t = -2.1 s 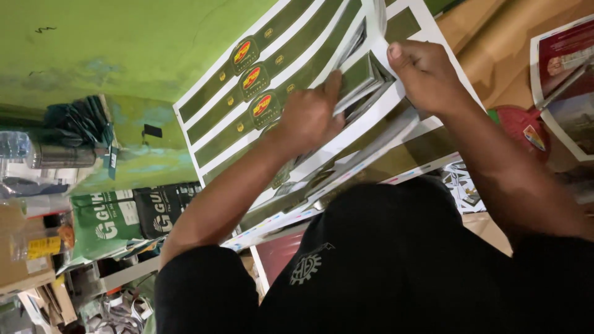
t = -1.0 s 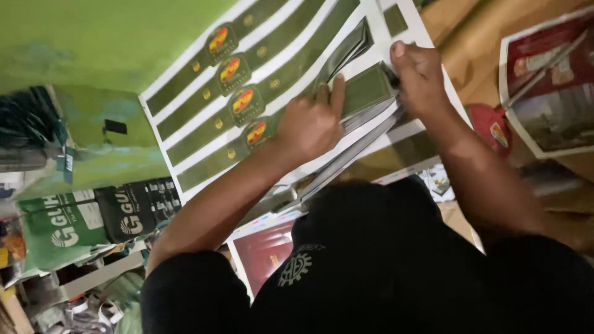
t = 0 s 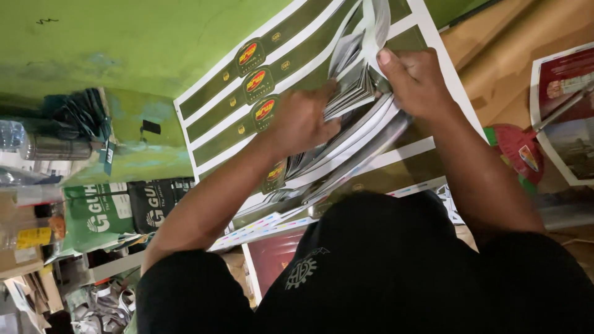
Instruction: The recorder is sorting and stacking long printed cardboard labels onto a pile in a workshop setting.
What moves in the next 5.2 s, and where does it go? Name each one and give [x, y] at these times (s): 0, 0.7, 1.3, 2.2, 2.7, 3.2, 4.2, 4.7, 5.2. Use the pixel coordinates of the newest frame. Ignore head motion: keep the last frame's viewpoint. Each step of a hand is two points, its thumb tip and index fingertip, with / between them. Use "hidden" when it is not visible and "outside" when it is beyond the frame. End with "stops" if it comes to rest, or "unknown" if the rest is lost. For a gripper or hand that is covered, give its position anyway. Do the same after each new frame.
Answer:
bundle of long green printed labels: [278, 172] [296, 175] [287, 174] [280, 143] [273, 139] [278, 140] [286, 176] [292, 176] [287, 167]
left hand: [336, 122]/[334, 82] [364, 119]/[365, 93] [360, 119]/[352, 101] [330, 90]/[321, 68] [332, 91]/[320, 82] [353, 113]/[343, 94] [314, 163]/[296, 126] [292, 165]/[300, 148] [286, 162]/[299, 150]
right hand: [382, 55]/[391, 88] [412, 78]/[417, 97] [416, 72]/[417, 91] unknown

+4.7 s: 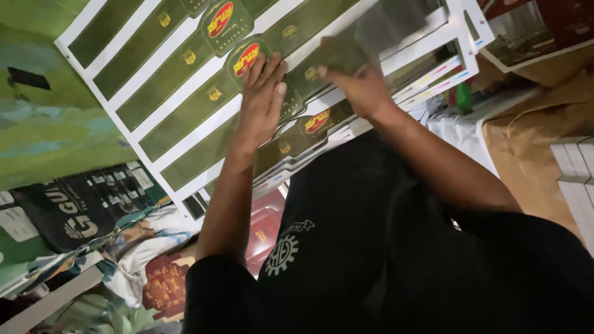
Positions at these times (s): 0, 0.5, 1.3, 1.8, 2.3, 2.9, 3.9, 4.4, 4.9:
bundle of long green printed labels: [283, 100] [277, 87] [283, 90] [269, 91] [277, 98] [272, 101] [280, 131] [255, 93] [271, 81]
left hand: [282, 82]/[284, 61] [273, 81]/[282, 65] [308, 72]/[277, 35] [285, 73]/[278, 59] [294, 97]/[280, 41] [263, 78]/[252, 39] [262, 82]/[249, 41] [294, 125]/[232, 68] [291, 108]/[259, 61]
right hand: [319, 73]/[323, 55] [327, 110]/[319, 82] [318, 112]/[301, 57] [294, 117]/[281, 71] [280, 108]/[286, 86] [284, 97]/[298, 74] [303, 148]/[305, 117] [272, 86]/[280, 76] [281, 130]/[263, 96]

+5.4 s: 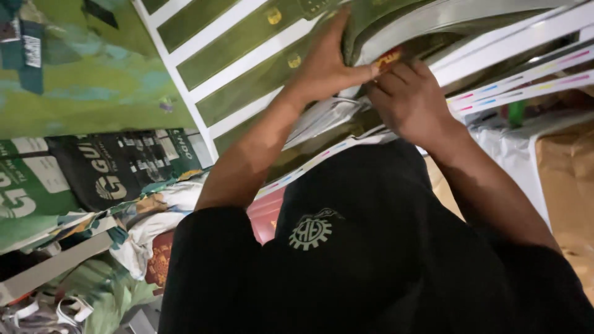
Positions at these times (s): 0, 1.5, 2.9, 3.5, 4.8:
bundle of long green printed labels: [364, 42] [369, 52] [366, 71] [379, 97] [363, 86]
left hand: [372, 70]/[349, 5] [383, 70]/[362, 13] [386, 120]/[367, 19] [319, 138]/[306, 111] [208, 106]/[200, 119]
right hand: [380, 107]/[374, 96] [337, 132]/[344, 107] [331, 122]/[332, 97] [354, 132]/[349, 100] [301, 158]/[310, 119]

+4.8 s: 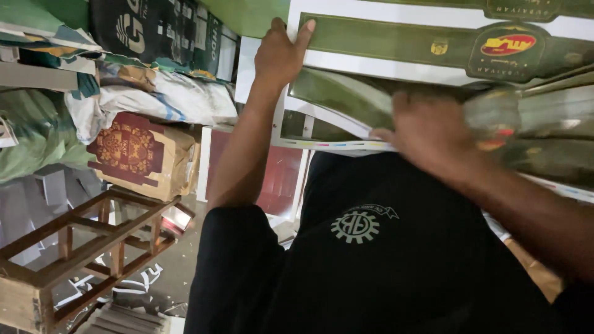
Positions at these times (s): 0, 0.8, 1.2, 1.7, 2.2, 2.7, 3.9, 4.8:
bundle of long green printed labels: [492, 121] [489, 106] [513, 93] [462, 118] [450, 120] [449, 115] [531, 75] [518, 4]
left hand: [313, 28]/[285, 34] [276, 66]/[291, 77] [272, 69]/[287, 85] [276, 62]/[286, 61] [303, 37]/[308, 54] [300, 19]/[299, 48] [342, 113]/[338, 84] [465, 55]/outside
right hand: [374, 143]/[408, 113] [368, 105]/[402, 109] [383, 47]/[423, 74] [346, 137]/[380, 131] [340, 155]/[374, 141] [333, 156]/[368, 142] [538, 96]/[566, 58] [492, 51]/outside

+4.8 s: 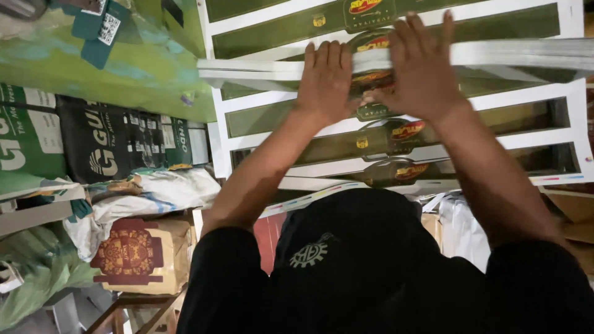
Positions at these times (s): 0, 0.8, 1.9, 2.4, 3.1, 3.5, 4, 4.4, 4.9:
bundle of long green printed labels: [373, 63] [375, 71] [372, 71] [374, 75] [435, 141] [557, 285] outside outside outside
left hand: [357, 104]/[340, 48] [354, 91]/[348, 49] [356, 91]/[337, 70] [295, 98]/[275, 75] [268, 96]/[262, 66] [440, 154]/[446, 117] outside outside outside
right hand: [374, 96]/[396, 33] [378, 97]/[393, 38] [386, 92]/[404, 58] [478, 90]/[508, 64] [558, 225]/outside outside unknown

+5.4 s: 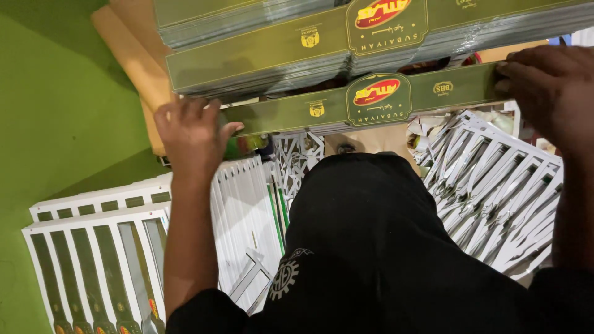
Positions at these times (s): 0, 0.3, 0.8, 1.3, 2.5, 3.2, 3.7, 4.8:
left hand: [240, 129]/[218, 107] [267, 143]/[246, 97] [260, 140]/[233, 103] [186, 134]/[205, 104] [200, 241]/[199, 231] [151, 316]/[143, 313] [129, 306]/[120, 306] [105, 260]/[84, 255]
right hand: [495, 91]/[507, 73] [481, 113]/[504, 67] [486, 111]/[519, 57] unknown

